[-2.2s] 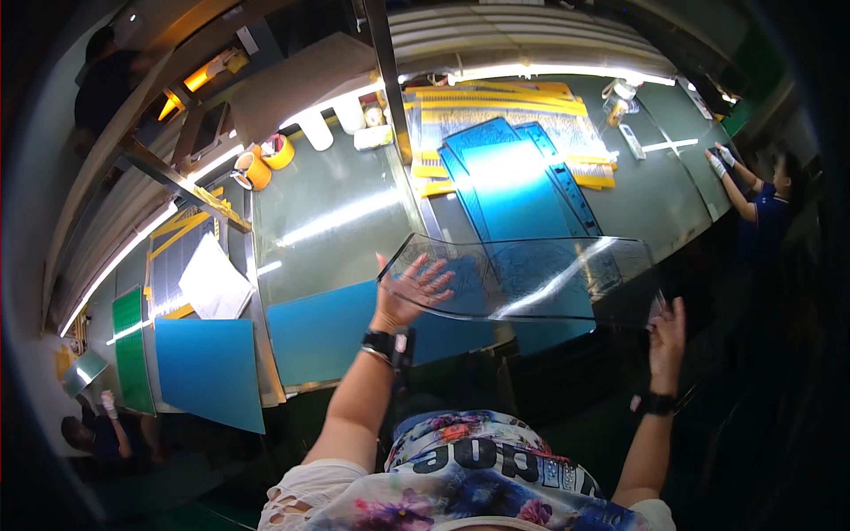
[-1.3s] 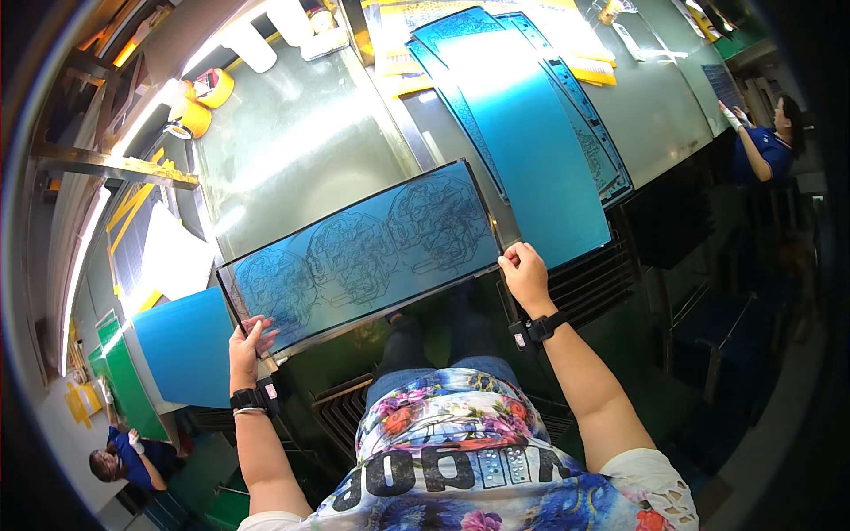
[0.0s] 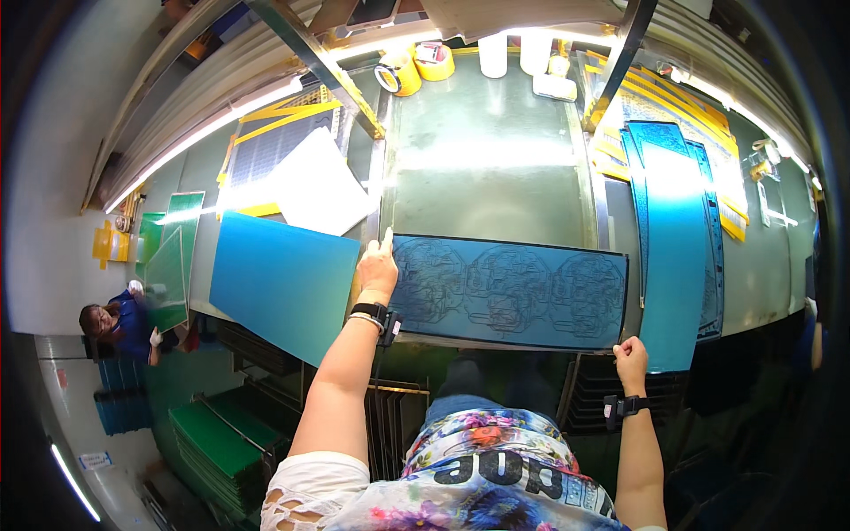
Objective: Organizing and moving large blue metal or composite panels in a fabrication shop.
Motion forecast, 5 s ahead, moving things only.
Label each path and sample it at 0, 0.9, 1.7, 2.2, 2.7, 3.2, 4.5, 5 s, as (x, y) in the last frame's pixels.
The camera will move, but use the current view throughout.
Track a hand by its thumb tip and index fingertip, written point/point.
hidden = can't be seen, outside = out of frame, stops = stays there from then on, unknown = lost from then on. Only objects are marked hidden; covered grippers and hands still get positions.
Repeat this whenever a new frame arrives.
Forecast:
clear circuit film with black border: (507, 291) (508, 299) (514, 303) (515, 316) hidden hidden hidden hidden
blue rectangular panel: (507, 291) (507, 291) (514, 304) (514, 316) (506, 293) (513, 293) stops
blue rectangular panel: (672, 246) (672, 246) (672, 246) (672, 246) (672, 246) (674, 260) (718, 303) (705, 300)
clear circuit film with black border: hidden hidden hidden hidden hidden hidden (691, 288) (762, 294)
left hand: (391, 249)/(389, 232) (408, 261)/(383, 241) (387, 327)/(350, 336) (345, 305)/(356, 316) (462, 319)/(430, 277) (460, 310)/(444, 269) (640, 290)/(661, 316) (658, 320)/(656, 323)
right hand: (618, 348)/(625, 353) (617, 338)/(623, 311) (620, 356)/(614, 335) (652, 345)/(650, 334) (672, 288)/(686, 282) (676, 346)/(667, 353) (635, 387)/(637, 383) (791, 357)/(787, 357)

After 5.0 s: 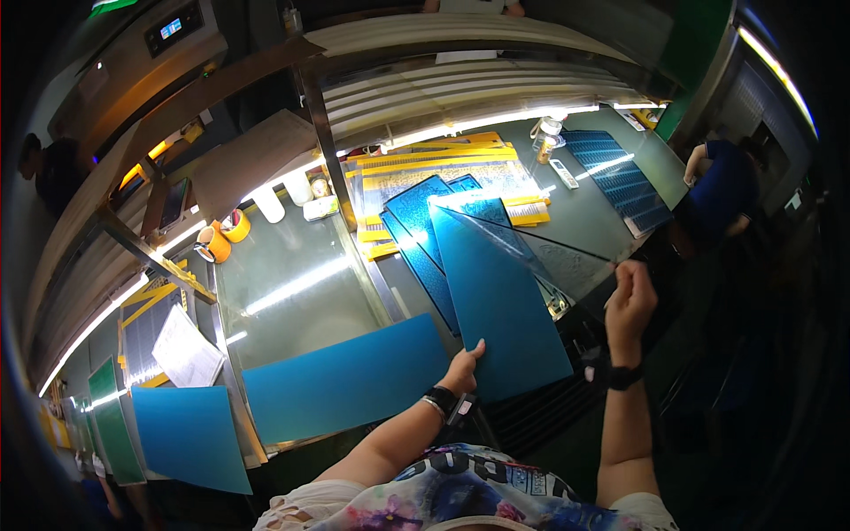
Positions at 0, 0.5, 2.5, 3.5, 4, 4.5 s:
blue rectangular panel: (498, 299) (481, 282) (457, 280) stops
clear circuit film with black border: (538, 255) (558, 245) (342, 391) (349, 387) (353, 387) (346, 387)
left hand: (484, 339)/(491, 340) (474, 321)/(481, 323) (246, 391)/(248, 399) (267, 382)/(252, 369) unknown
right hand: (623, 269)/(618, 273) (667, 301)/(658, 291) (465, 386)/(470, 388) (477, 386)/(481, 384) (445, 336)/(436, 314) (472, 393)/(463, 373)

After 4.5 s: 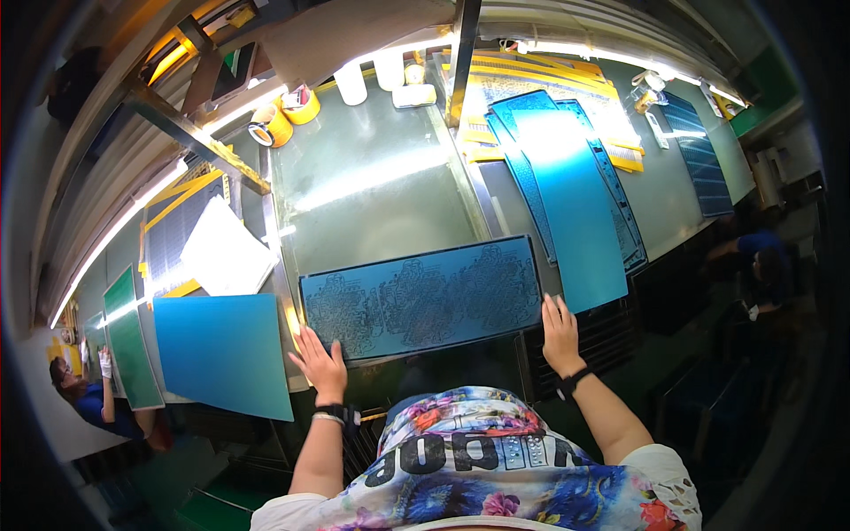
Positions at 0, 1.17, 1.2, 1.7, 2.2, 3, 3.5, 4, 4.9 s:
blue rectangular panel: (422, 300) (428, 302) (429, 299) (482, 252) (625, 14) hidden hidden hidden hidden
clear circuit film with black border: (422, 300) (428, 300) (429, 297) (478, 248) (618, 14) hidden hidden hidden hidden
left hand: (337, 344)/(306, 329) (315, 352)/(322, 352) (314, 353)/(321, 352) (273, 312)/(291, 305) (471, 161)/(504, 119) (442, 303)/(449, 298) (511, 320)/(507, 319) (517, 392)/(529, 385) (535, 460)/(529, 453)
right hand: (551, 326)/(547, 304) (557, 319)/(548, 321) (554, 312)/(546, 315) (620, 326)/(607, 315) (693, 235)/(689, 212) (632, 192)/(612, 184) outside outside unknown

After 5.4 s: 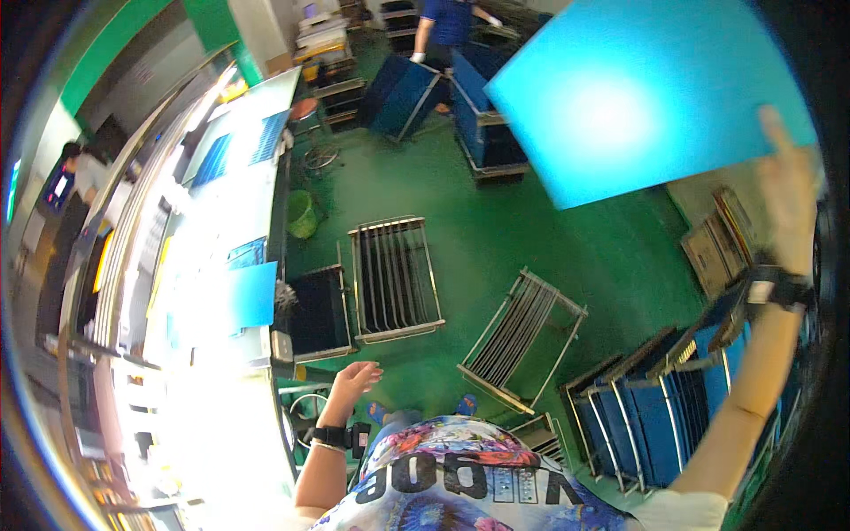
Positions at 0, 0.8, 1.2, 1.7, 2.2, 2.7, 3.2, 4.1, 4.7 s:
blue rectangular panel: (232, 297) (232, 297) (232, 297) (235, 294) (218, 287) (227, 485) outside outside outside
blue rectangular panel: (644, 100) (250, 347) (274, 431) (282, 426) (253, 424) stops
blue rectangular panel: hidden hidden hidden hidden hidden (201, 315) (201, 315) (201, 315) (208, 278)
clear circuit film with black border: hidden hidden hidden hidden hidden (201, 315) (201, 315) (201, 315) (210, 278)
left hand: (371, 367)/(377, 368) (246, 445)/(258, 439) (280, 519)/(291, 514) (282, 517)/(295, 513) (259, 469)/(269, 471) (261, 472)/(262, 465) outside (303, 529)/outside (246, 336)/(268, 331)
right hand: (760, 147)/(760, 137) (273, 328)/(275, 329) (291, 402)/(298, 406) (292, 302)/(299, 309) (283, 283)/(285, 283) (266, 410)/(270, 413) (265, 335)/(266, 337) (304, 310)/(280, 296) (266, 243)/(267, 249)

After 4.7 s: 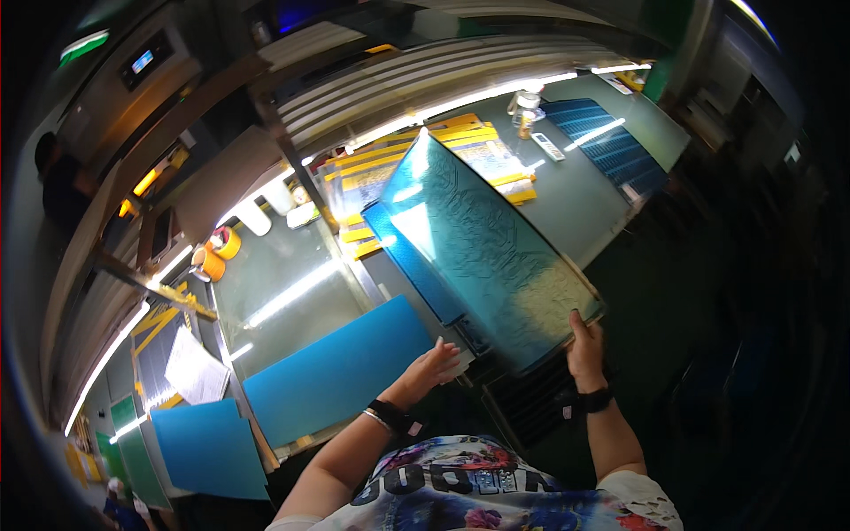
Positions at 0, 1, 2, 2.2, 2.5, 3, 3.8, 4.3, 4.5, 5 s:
blue rectangular panel: (485, 252) (452, 285) (451, 264) stops
clear circuit film with black border: (485, 252) (459, 269) (427, 333) (418, 351) (350, 363) (343, 383) (346, 384) (343, 379) stops
left hand: (439, 343)/(456, 350) (432, 324)/(461, 331) (329, 315)/(366, 301) (283, 326)/(300, 308) (239, 368)/(257, 355) (250, 410)/(253, 410) (264, 401)/(255, 401) (260, 391)/(252, 382) stops
right hand: (566, 318)/(558, 319) (493, 349)/(491, 352) (543, 365)/(551, 348) (527, 355)/(530, 341) (470, 344)/(469, 337) (453, 361)/(458, 361) (461, 362)/(468, 360) (467, 360)/(473, 358) (468, 360)/(474, 358) (423, 317)/(411, 297)

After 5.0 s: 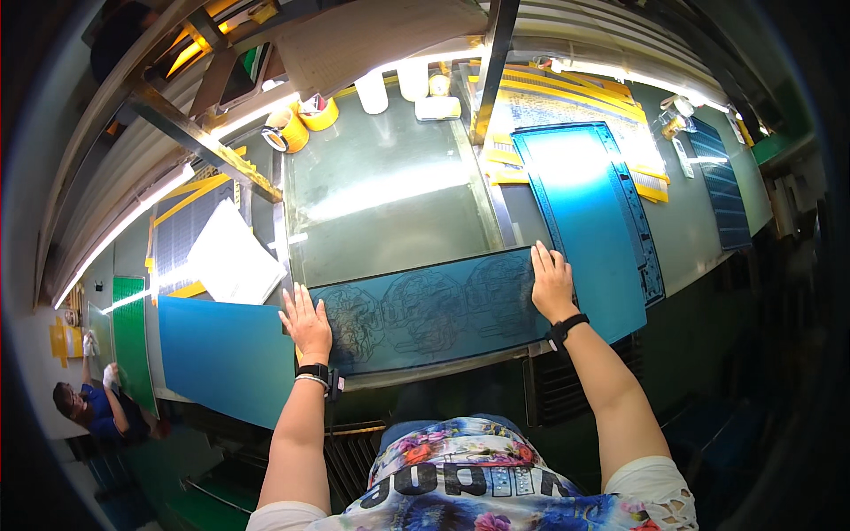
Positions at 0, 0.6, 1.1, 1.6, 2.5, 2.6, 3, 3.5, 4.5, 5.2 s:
blue rectangular panel: (425, 313) (425, 313) (432, 329) (436, 335) (450, 315) (456, 310) (440, 317) stops
blue rectangular panel: (591, 226) (591, 226) (591, 226) (591, 226) (591, 226) (595, 238) (594, 243) (651, 295) (622, 273) (626, 240)
clear circuit film with black border: (425, 313) (433, 331) (430, 326) (435, 330) hidden hidden hidden hidden hidden hidden
clear circuit film with black border: hidden hidden hidden hidden hidden hidden hidden hidden (618, 247) (702, 277)
left hand: (320, 304)/(303, 287) (332, 314)/(302, 300) (344, 390)/(311, 375) (327, 381)/(341, 392) (397, 356)/(365, 321) (399, 358)/(367, 324) (376, 351)/(359, 319) (499, 276)/(491, 262) (550, 278)/(560, 296) (572, 271)/(579, 276)
right hand: (541, 275)/(537, 250) (560, 358)/(559, 333) (543, 351)/(540, 362) (566, 358)/(560, 338) (615, 298)/(628, 299) (621, 315)/(624, 323) (607, 327)/(606, 333) (632, 331)/(621, 324) (618, 333)/(615, 337) (742, 363)/(744, 363)

